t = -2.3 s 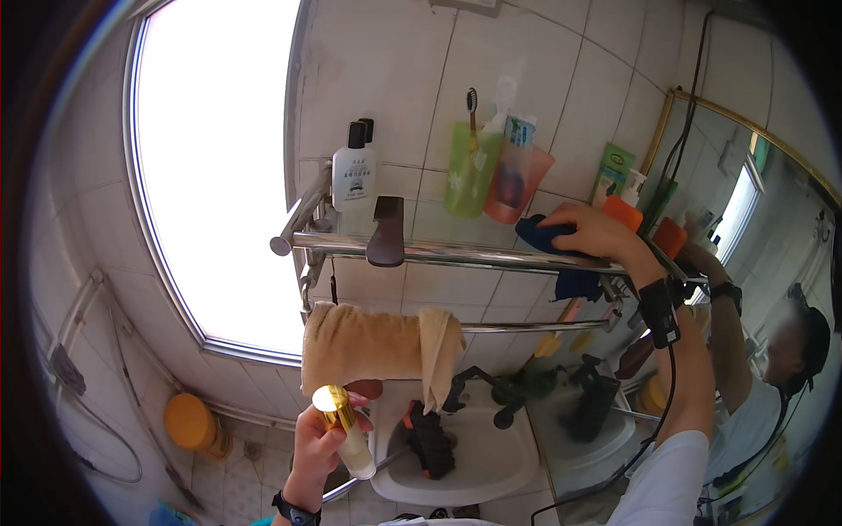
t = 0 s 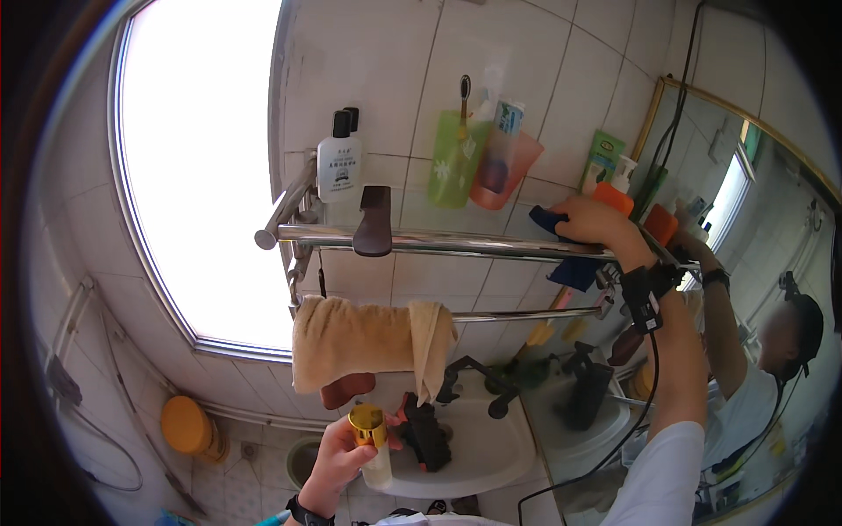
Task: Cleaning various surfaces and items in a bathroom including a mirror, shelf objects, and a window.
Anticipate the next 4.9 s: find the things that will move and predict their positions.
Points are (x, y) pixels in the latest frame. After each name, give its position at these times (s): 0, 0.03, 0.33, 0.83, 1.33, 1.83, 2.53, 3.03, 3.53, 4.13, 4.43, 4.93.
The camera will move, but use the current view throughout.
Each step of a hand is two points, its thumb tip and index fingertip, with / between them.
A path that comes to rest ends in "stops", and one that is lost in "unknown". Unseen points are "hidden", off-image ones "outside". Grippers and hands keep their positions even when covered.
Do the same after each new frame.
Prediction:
dark blue cleaning cloth: (563, 242) (566, 243) (585, 222) (534, 403) (581, 200) (555, 213) (562, 216) (542, 198) (578, 367) (466, 395) (465, 394) (474, 399)
clear bottle with gold cap: (374, 447) (375, 448) (375, 447) (496, 338) (588, 120) (560, 158) (573, 164) (570, 177) stops
pink cup with toothpaste and toothbrush: (504, 170) (504, 170) (504, 170) (504, 170) (504, 170) (504, 170) (504, 170) (506, 172) (510, 357) (421, 375) (416, 382) (422, 383)
left hand: (373, 447)/(388, 421) (373, 447)/(388, 421) (378, 450)/(393, 420) (525, 357)/(505, 263) (483, 339)/(448, 247) (439, 373)/(434, 311) (459, 384)/(463, 331) (456, 399)/(468, 367) (476, 428)/(460, 313) (448, 409)/(411, 347) (445, 417)/(410, 351) (444, 421)/(417, 354)
right hand: (562, 226)/(546, 215) (564, 226)/(548, 216) (607, 201)/(589, 191) (509, 389)/(494, 314) (573, 149)/(578, 144) (544, 178)/(558, 178) (559, 179)/(578, 188) (533, 158)/(536, 146) (573, 324)/(574, 308) (455, 364)/(452, 330) (441, 379)/(455, 362) (446, 393)/(454, 371)

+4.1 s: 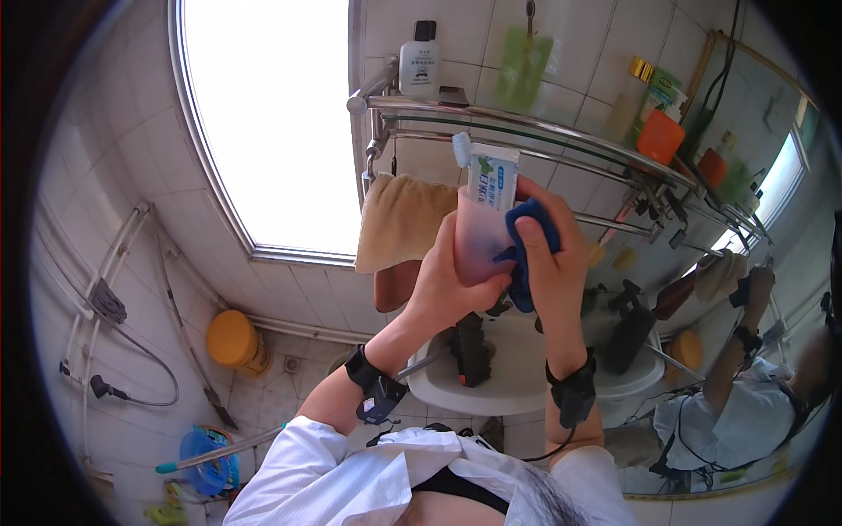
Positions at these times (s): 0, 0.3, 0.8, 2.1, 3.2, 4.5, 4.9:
dark blue cleaning cloth: (526, 250) (526, 251) (533, 261) (511, 253) (586, 225) (566, 92) (651, 123)
pink cup with toothpaste and toothbrush: (484, 237) (479, 243) (484, 246) (459, 265) (526, 188) (595, 94) (595, 94)
green cup with toothpaste and toothbrush: (522, 70) (522, 70) (522, 70) (522, 70) (522, 70) (516, 67) (562, 65)
left hand: (505, 278)/(476, 216) (502, 284)/(476, 219) (500, 289)/(481, 224) (419, 224)/(467, 232) (446, 240)/(474, 183) (411, 297)/(430, 257) (401, 276)/(419, 231)
right hand: (520, 214)/(519, 188) (505, 230)/(519, 219) (508, 250)/(517, 230) (487, 237)/(502, 213) (576, 195)/(590, 163) (534, 52)/(540, 40) (625, 65)/(638, 48)

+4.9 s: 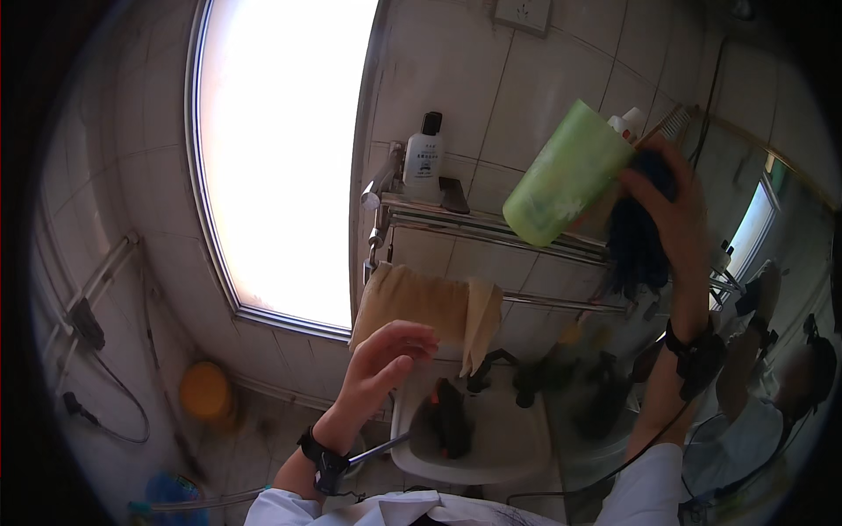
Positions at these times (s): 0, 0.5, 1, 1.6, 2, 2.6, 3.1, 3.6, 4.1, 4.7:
dark blue cleaning cloth: (638, 229) (537, 336) (472, 353) (467, 354) (468, 364) (469, 379) (461, 374) (450, 374) (458, 368) (450, 347)
green cup with toothpaste and toothbrush: (567, 175) (445, 325) (421, 349) (425, 350) (437, 339) (439, 353) (426, 352) (424, 347) (401, 341) (407, 318)
left hand: (415, 362)/(428, 321) (434, 369)/(450, 321) (390, 362)/(445, 352) (416, 378)/(430, 346) (431, 380)/(428, 323) (438, 377)/(419, 319) (406, 362)/(419, 330) (440, 372)/(411, 311) (390, 346)/(409, 313) (405, 341)/(395, 277)
right hand: (622, 178)/(634, 158) (572, 301)/(555, 273) (456, 309)/(437, 263) (451, 322)/(452, 267) (449, 336)/(456, 288) (487, 292)/(447, 305) (469, 303)/(444, 307) (467, 303)/(442, 287) (460, 314)/(452, 309) (432, 336)/(428, 297)

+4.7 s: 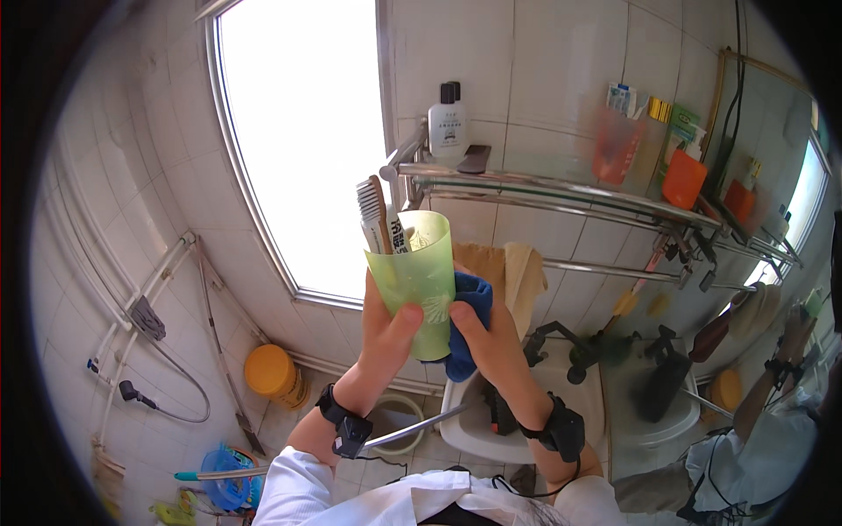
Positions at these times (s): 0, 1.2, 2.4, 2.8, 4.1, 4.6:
dark blue cleaning cloth: (470, 316) (564, 364) (616, 274) (632, 208) (458, 184) (585, 180)
green cup with toothpaste and toothbrush: (418, 285) (544, 130) (557, 114) stops
dark brown comb: (474, 159) hidden (466, 157) (333, 193) (305, 246) (319, 249)
left hand: (413, 307)/(413, 248) (550, 136)/(510, 132) (455, 181)/(459, 148) (272, 245)/(275, 231) (259, 277)/(264, 269) (272, 277)/(276, 268)
right hand: (447, 304)/(449, 266) (558, 344)/(544, 335) (634, 271)/(642, 248) (611, 181)/(620, 166) (453, 145)/(451, 127) (540, 158)/(534, 138)

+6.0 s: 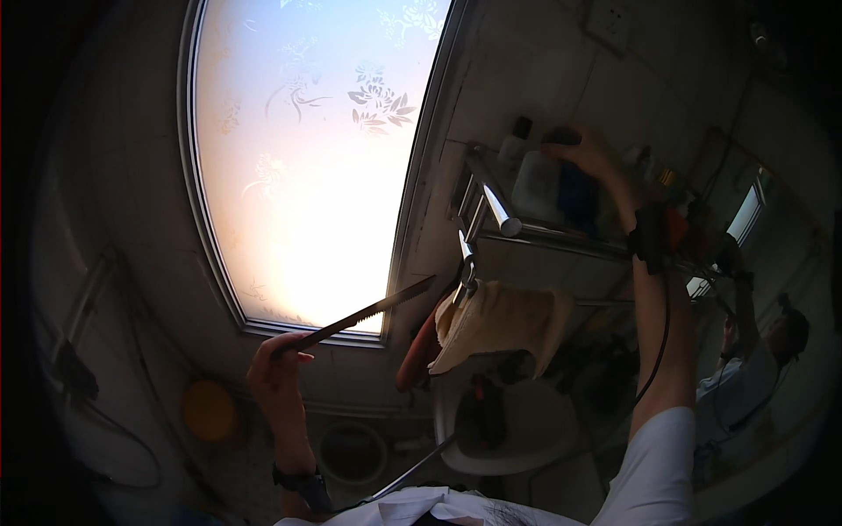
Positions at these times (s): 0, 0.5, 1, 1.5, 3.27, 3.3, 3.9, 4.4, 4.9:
dark blue cleaning cloth: (576, 192) (568, 184) (516, 142) (464, 274) (617, 279) (618, 278) (639, 309) (597, 392) (570, 350)
dark brown comb: (357, 317) (363, 314) (347, 305) (294, 325) (547, 211) (547, 211) (547, 211) (547, 211) hidden
white bottle with black cap: (538, 179) (531, 159) (528, 161) (525, 164) (525, 164) (525, 164) (525, 164) (525, 164) hidden
tan towel: (500, 326) (500, 326) (500, 326) (500, 326) (500, 326) (500, 326) (497, 325) (576, 318) (602, 325)
left hand: (293, 347)/(296, 335) (300, 342)/(302, 331) (281, 341)/(284, 330) (237, 368)/(239, 357) (571, 240)/(596, 210) (577, 244)/(605, 208) (576, 313)/(581, 286) (651, 335)/(663, 315) (397, 430)/(401, 422)
right hand: (544, 154)/(545, 142) (542, 145)/(550, 119) (511, 86)/(527, 67) (472, 251)/(455, 252) (631, 283)/(619, 269) (634, 285)/(622, 270) (639, 329)/(639, 306) (609, 384)/(606, 367) (589, 339)/(586, 318)

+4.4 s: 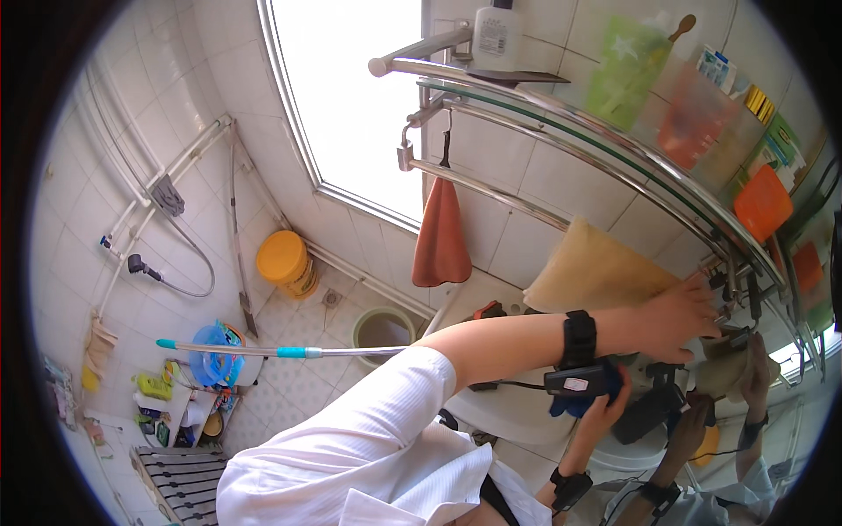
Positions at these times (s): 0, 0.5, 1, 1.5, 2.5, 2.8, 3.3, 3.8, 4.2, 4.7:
dark blue cleaning cloth: (588, 391) (512, 274) (393, 334) (392, 420) (431, 239) (357, 215) (339, 206) (435, 250) (382, 94) (347, 43)
tan towel: (608, 280) (624, 298) (624, 298) (624, 298) (624, 298) (624, 298) (624, 298) (624, 298) hidden hidden
mop with silver and teal handle: (325, 352) (325, 352) (325, 352) (301, 282) (317, 241) (294, 228) (294, 226) (314, 238) (316, 254) (319, 251)
left hand: (685, 357)/(715, 338) (334, 277)/(344, 273) (252, 360)/(260, 366) (256, 261)/(267, 261) (288, 227)/(300, 233) (271, 221)/(289, 234) (271, 222)/(287, 229) (276, 220)/(290, 226) (275, 233)/(289, 234) (278, 231)/(292, 233)
right hand: (607, 392)/(618, 368) (551, 277)/(546, 236) (411, 320)/(393, 312) (415, 399)/(405, 403) (435, 232)/(451, 231) (357, 211)/(367, 206) (341, 211)/(340, 203) (427, 256)/(437, 247) (390, 98)/(393, 77) (364, 32)/(355, 9)

